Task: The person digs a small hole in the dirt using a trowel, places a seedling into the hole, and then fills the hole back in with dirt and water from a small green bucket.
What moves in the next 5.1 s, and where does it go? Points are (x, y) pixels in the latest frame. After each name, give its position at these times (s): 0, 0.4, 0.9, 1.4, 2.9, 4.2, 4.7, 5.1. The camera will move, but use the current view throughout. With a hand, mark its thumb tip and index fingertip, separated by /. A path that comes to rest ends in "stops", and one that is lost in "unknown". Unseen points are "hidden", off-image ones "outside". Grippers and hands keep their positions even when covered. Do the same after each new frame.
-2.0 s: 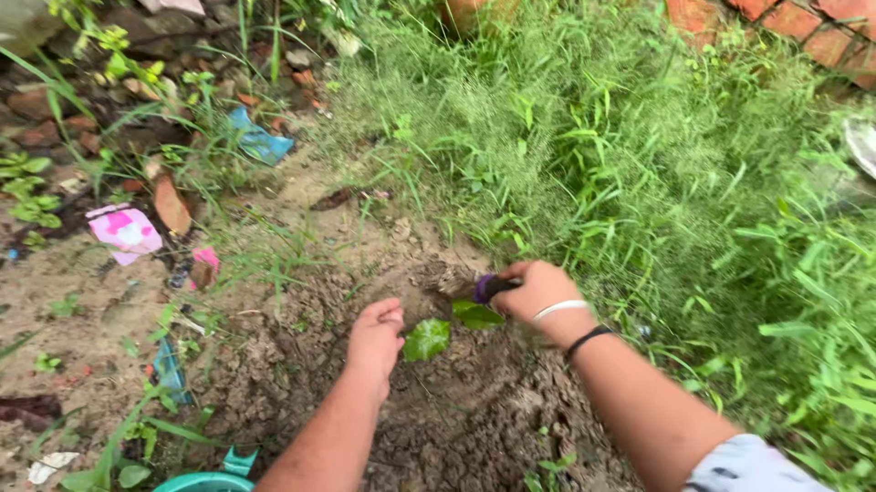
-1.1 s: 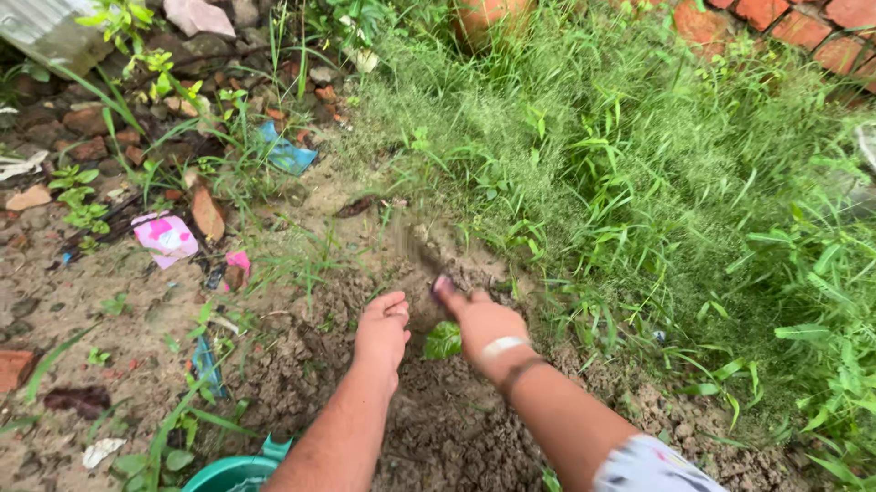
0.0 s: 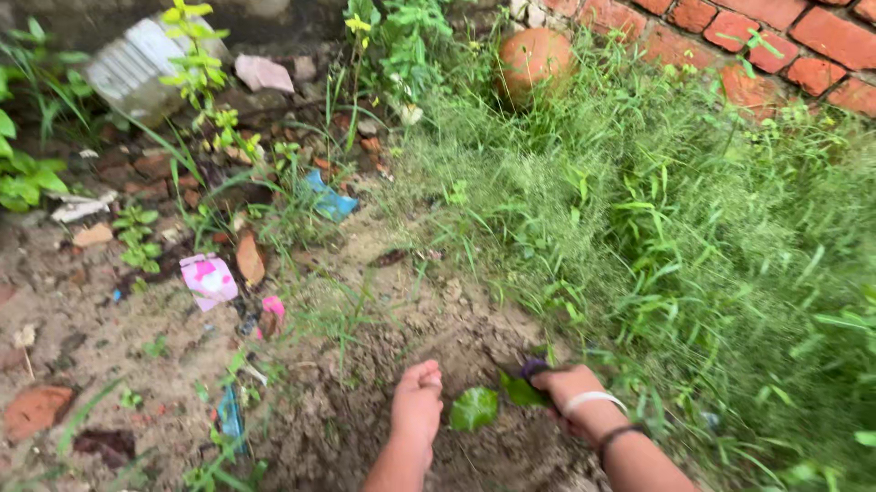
trowel with black and purple handle: (531, 369) (539, 336) (554, 354) (547, 374) (572, 351) (621, 383) (581, 421) (561, 394)
left hand: (440, 383)/(440, 369) (427, 369)/(427, 352) (439, 371)/(437, 353) (463, 381)/(461, 361) (466, 349)/(456, 327) (489, 369)/(487, 348) (486, 372)/(483, 351) (494, 364)/(491, 348)
right hand: (535, 379)/(538, 391) (557, 394)/(564, 336) (567, 384)/(565, 346) (558, 386)/(558, 385) (588, 396)/(588, 349) (647, 421)/(633, 449) (618, 441)/(613, 466) (578, 401)/(583, 401)

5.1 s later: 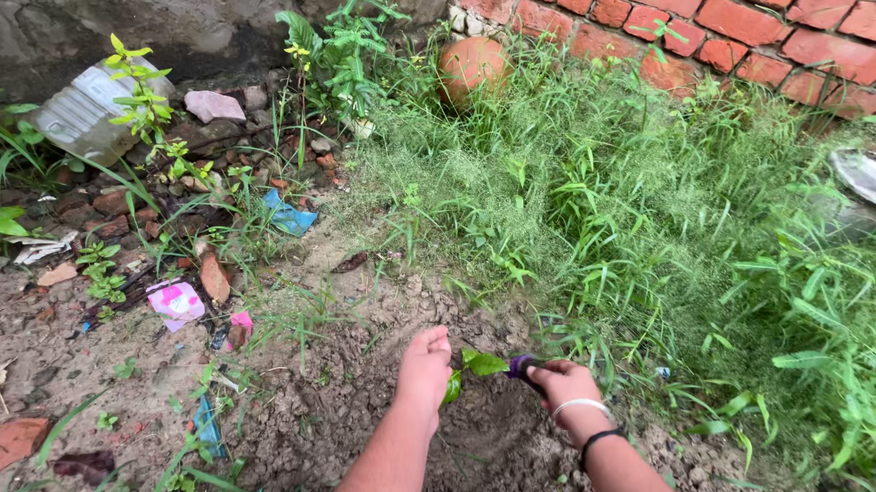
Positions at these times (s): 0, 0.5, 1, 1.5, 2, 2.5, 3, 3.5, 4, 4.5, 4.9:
trowel with black and purple handle: (519, 366) (578, 319) (575, 373) (579, 398) (532, 476) (591, 473) (620, 448) outside (475, 489) (439, 484) (418, 486)
left hand: (450, 347)/(448, 333) (464, 354)/(463, 342) (466, 353)/(465, 340) (447, 369)/(447, 354) (452, 440)/(451, 423) (489, 401)/(487, 386) (468, 401)/(460, 373) (389, 403)/(387, 387) (357, 439)/(361, 424) (349, 425)/(352, 412) (337, 430)/(340, 414)
right hand: (533, 370)/(540, 370) (585, 377)/(605, 331) (609, 427)/(577, 370) (598, 467)/(613, 409) outside/(554, 462) outside/(595, 457) outside/(645, 455) outside outside outside outside

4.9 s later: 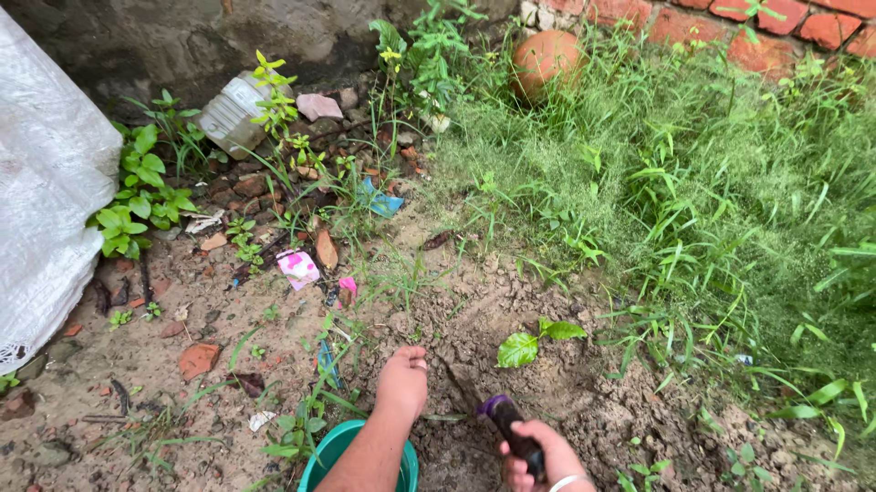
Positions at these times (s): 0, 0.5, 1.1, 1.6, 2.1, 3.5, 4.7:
trowel with black and purple handle: (489, 407) (488, 396) (507, 410) (461, 379) (463, 379) (569, 382) (556, 418)
left hand: (422, 364)/(424, 354) (422, 361)/(425, 352) (435, 357)/(439, 348) (412, 342)/(411, 331) (383, 368)/(386, 349) (458, 405)/(452, 365) (509, 453)/(487, 411)
right hand: (513, 429)/(506, 436) (517, 446)/(504, 384) (529, 462)/(516, 402) (484, 456)/(487, 381) (476, 451)/(486, 377) (586, 412)/(609, 397) (578, 454)/(584, 437)

